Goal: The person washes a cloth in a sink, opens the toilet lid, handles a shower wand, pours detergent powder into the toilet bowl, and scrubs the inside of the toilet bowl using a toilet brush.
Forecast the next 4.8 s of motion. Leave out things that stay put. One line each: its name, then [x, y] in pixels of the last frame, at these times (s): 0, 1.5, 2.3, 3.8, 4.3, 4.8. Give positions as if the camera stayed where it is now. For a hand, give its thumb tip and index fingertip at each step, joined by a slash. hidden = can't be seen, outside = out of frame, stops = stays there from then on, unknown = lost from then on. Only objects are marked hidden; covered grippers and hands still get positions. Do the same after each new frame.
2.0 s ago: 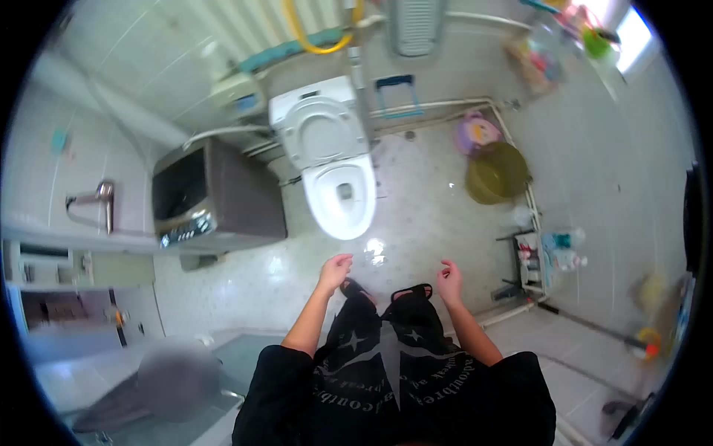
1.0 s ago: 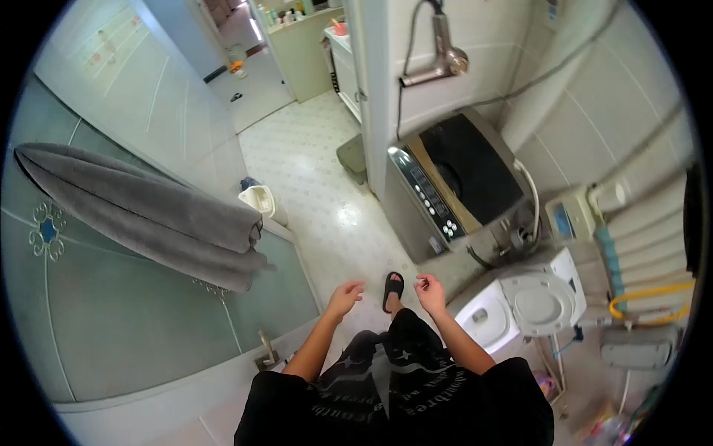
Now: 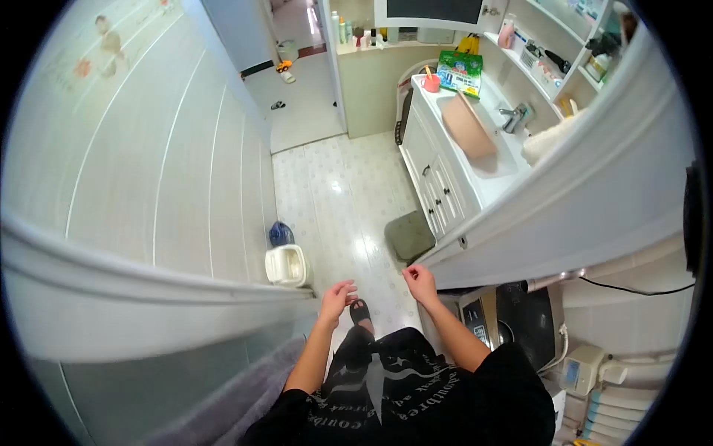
pink plastic basin: [468, 128] [457, 101] [462, 107] [466, 114] stops
left hand: [346, 284]/[352, 280] [433, 58]/[431, 72] [445, 71]/[445, 74] [456, 69]/[449, 74] [442, 46]/[439, 45] [446, 46]/[444, 48]
right hand: [403, 272]/[407, 273] [473, 95]/[470, 113] [462, 93]/[471, 104] [487, 81]/[497, 79] [466, 84]/[474, 84] [465, 84]/[475, 82]

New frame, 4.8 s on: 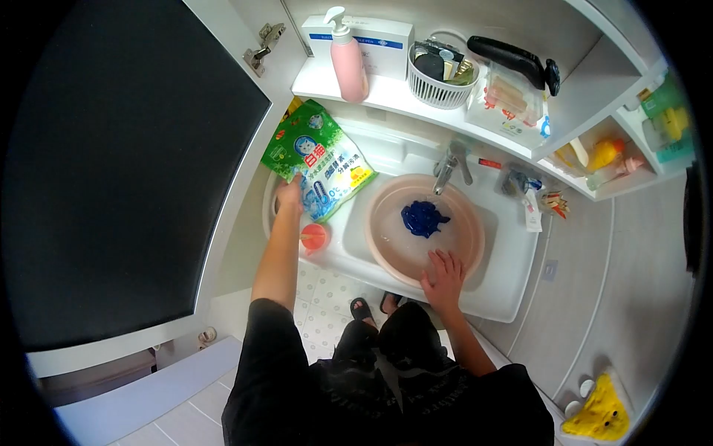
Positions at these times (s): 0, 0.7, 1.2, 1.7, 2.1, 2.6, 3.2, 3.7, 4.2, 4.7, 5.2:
green detergent powder bag: [319, 161] [306, 184] [374, 248] [431, 325] [519, 351] [540, 357] [528, 350] [535, 319] [531, 304] [525, 294] [518, 297]
pink cup with toothbrush: [314, 237] [314, 237] [314, 237] [314, 237] [314, 237] [311, 235] [323, 212] [321, 107] [311, 71] [322, 65] [322, 65]
pink pump bottle: [349, 67] [349, 67] [349, 67] [349, 67] [349, 67] [349, 67] [349, 67] [349, 67] [349, 67] [360, 61] [363, 60]
left hand: [299, 173]/[297, 172] [294, 206]/[306, 194] [326, 308]/[354, 296] [341, 383]/[370, 379] [312, 274]/[293, 257] [329, 250]/[298, 238] [343, 229]/[320, 217] [343, 132]/[300, 106] [332, 78]/[279, 69] [366, 78]/[286, 59] [367, 86]/[284, 66]
right hand: [426, 273]/[433, 254] [423, 276]/[430, 256] [436, 298]/[452, 269] [399, 369]/[412, 345] [458, 390]/[479, 372] [493, 391]/[512, 372] [490, 388]/[512, 368] [491, 360]/[511, 342] [490, 348]/[508, 330] [487, 339]/[503, 323] [480, 342]/[497, 325]

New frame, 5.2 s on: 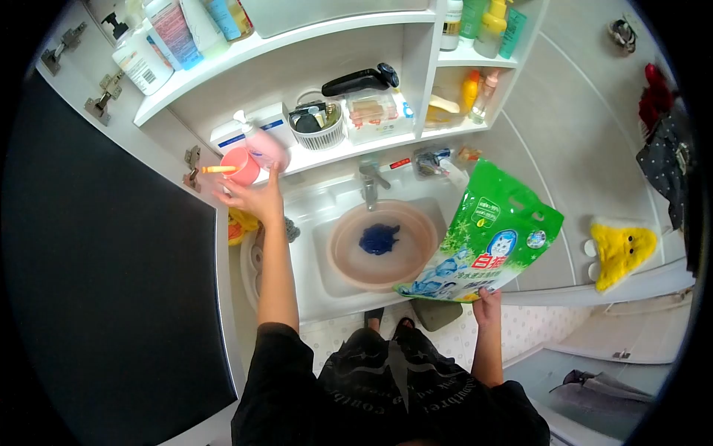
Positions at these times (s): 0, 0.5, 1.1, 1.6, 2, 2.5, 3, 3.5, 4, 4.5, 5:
green detergent powder bag: [491, 239] [484, 240] [487, 271] [503, 316] [551, 372] [582, 356] [605, 317] [633, 273] [647, 254] [644, 237] [633, 198]
left hand: [277, 165]/[215, 181] [289, 164]/[226, 180] [402, 301]/[406, 289] [460, 356]/[460, 347] [507, 398]/[512, 388] [547, 380]/[548, 369] [578, 345]/[576, 336] [619, 298]/[625, 302] [642, 285]/[643, 289] [639, 265]/[637, 268] [635, 213]/[631, 215]
right hand: [481, 290]/[487, 270] [477, 290]/[484, 270] [471, 312]/[485, 294] [490, 352]/[498, 338] [529, 407]/[534, 396] [556, 394]/[560, 386] [585, 357]/[588, 350] [634, 320]/[637, 310] [645, 295]/[648, 291] [644, 268]/[646, 265] [645, 237]/[646, 237]

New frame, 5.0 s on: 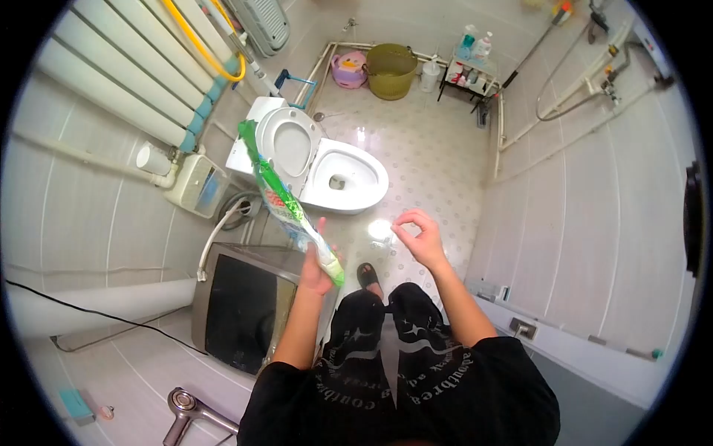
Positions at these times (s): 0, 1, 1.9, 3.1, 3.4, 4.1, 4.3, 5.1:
green detergent powder bag: [285, 204] [268, 158] [278, 128] [344, 93] [352, 96] [340, 118] [345, 122] [298, 142]
left hand: [307, 241]/[321, 222] [317, 178]/[308, 182] [290, 182]/[275, 188] [324, 114]/[310, 97] [333, 115]/[316, 101] [318, 138]/[316, 138] [318, 147]/[315, 147] [280, 182]/[268, 180]
right hand: [396, 229]/[399, 226] [370, 74]/[375, 75] [332, 84]/[325, 79] [368, 101]/[365, 101] [373, 108]/[367, 105] [372, 110]/[368, 110] [375, 120]/[370, 121] [332, 138]/[322, 140]

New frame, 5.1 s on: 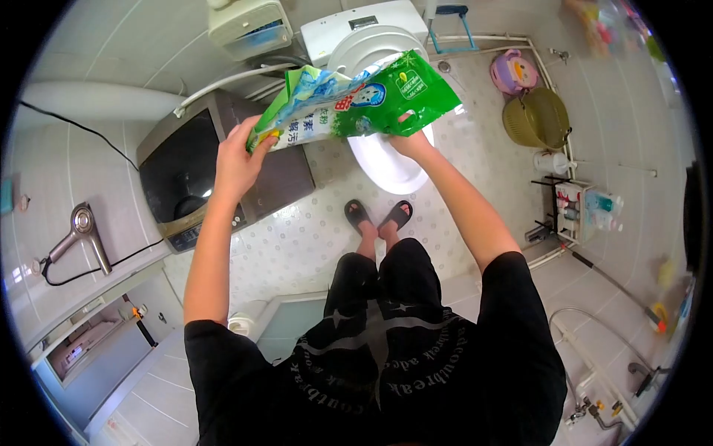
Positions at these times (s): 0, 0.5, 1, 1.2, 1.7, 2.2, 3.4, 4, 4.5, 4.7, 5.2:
green detergent powder bag: [351, 104] [323, 64] [344, 49] [377, 42] [440, 49] [457, 123] [331, 110] [327, 7] outside outside outside
left hand: [272, 138]/[264, 121] [247, 110]/[244, 93] [247, 90]/[251, 68] [277, 75]/[284, 54] [367, 61]/[367, 45] [376, 122]/[384, 107] [240, 149]/[245, 132] [218, 60]/[219, 41] [210, 15]/outside [196, 20]/[194, 5] outside
right hand: [392, 130]/[381, 120] [368, 93]/[362, 82] [384, 71]/[376, 59] [411, 69]/[403, 55] [462, 84]/[460, 71] [473, 144]/[471, 136] [376, 116]/[371, 108] [375, 15]/[373, 5] outside outside outside

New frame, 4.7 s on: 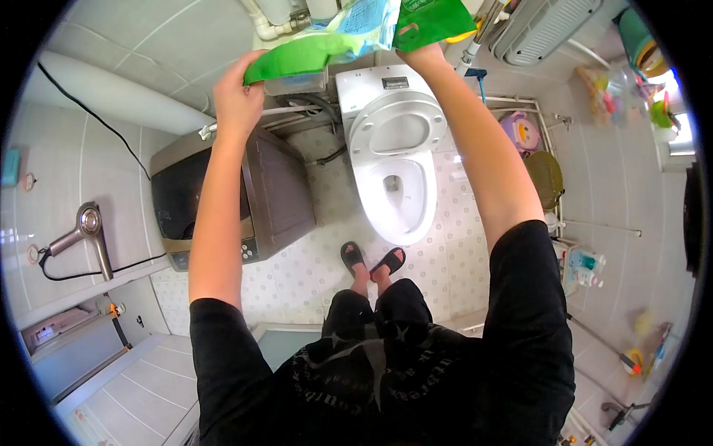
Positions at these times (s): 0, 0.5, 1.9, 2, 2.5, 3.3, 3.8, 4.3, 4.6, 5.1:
green detergent powder bag: [362, 32] [420, 25] [290, 50] [287, 69] [328, 182] [301, 213] [238, 202] [131, 222] [128, 205] [118, 193]
left hand: [261, 69]/[262, 51] [325, 49]/[334, 29] [261, 111]/[259, 104] [272, 135]/[275, 128] [341, 219]/[363, 218] [321, 254]/[333, 245] [269, 253]/[271, 245] [158, 257]/[158, 248] [148, 233]/[152, 228] [202, 200]/[193, 188]
right hand: [398, 45]/[395, 25] [435, 32]/[437, 11] [413, 50]/[414, 48] [403, 52]/[402, 49] [351, 126]/[354, 123] [313, 208]/[317, 210] [250, 272]/[241, 259] [353, 236]/[349, 234] [319, 204]/[318, 204] [302, 182]/[305, 181]

